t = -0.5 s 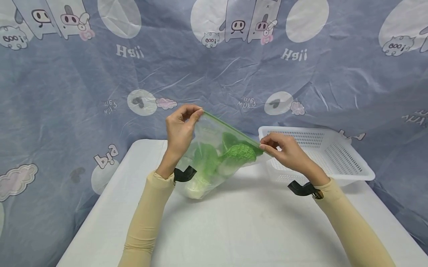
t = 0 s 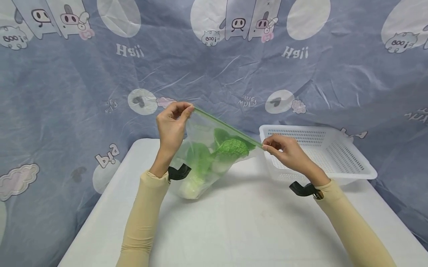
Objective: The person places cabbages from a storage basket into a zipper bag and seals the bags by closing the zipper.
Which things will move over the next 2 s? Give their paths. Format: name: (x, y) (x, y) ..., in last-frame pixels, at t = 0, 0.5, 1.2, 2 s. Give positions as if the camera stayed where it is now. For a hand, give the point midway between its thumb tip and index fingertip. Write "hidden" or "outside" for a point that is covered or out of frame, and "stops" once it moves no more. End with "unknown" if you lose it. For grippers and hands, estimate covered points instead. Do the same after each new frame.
translucent green zipper bag with cabbages: (211, 154) (206, 150) (201, 149) hidden
left hand: (198, 107) (192, 99) (204, 134) unknown
right hand: (268, 147) (261, 137) (249, 140) unknown

